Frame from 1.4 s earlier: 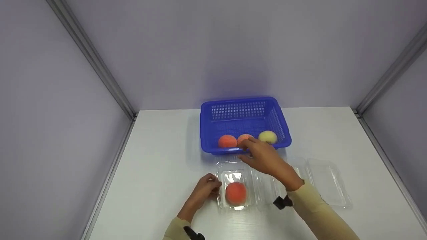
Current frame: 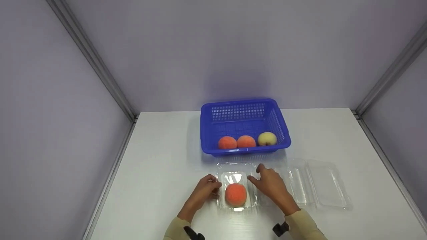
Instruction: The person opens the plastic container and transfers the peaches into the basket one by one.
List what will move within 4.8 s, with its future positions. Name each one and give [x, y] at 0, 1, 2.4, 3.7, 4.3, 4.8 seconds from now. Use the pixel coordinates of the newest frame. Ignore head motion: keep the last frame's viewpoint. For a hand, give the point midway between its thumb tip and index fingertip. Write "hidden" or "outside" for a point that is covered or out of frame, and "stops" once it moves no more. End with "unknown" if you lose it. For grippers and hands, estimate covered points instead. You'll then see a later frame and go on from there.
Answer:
orange-red peach: [236, 194] [236, 194] [237, 194] [238, 192] [237, 190] [236, 185]
left hand: [220, 182] [215, 176] [241, 189] [247, 192] [243, 189] [244, 186]

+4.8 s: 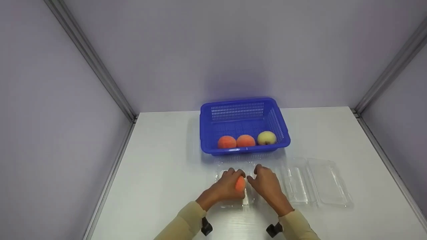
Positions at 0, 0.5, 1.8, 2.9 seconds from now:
orange-red peach: [236, 185] [232, 170] [224, 133] [223, 109]
left hand: [244, 185] [239, 171] [233, 135] [231, 110]

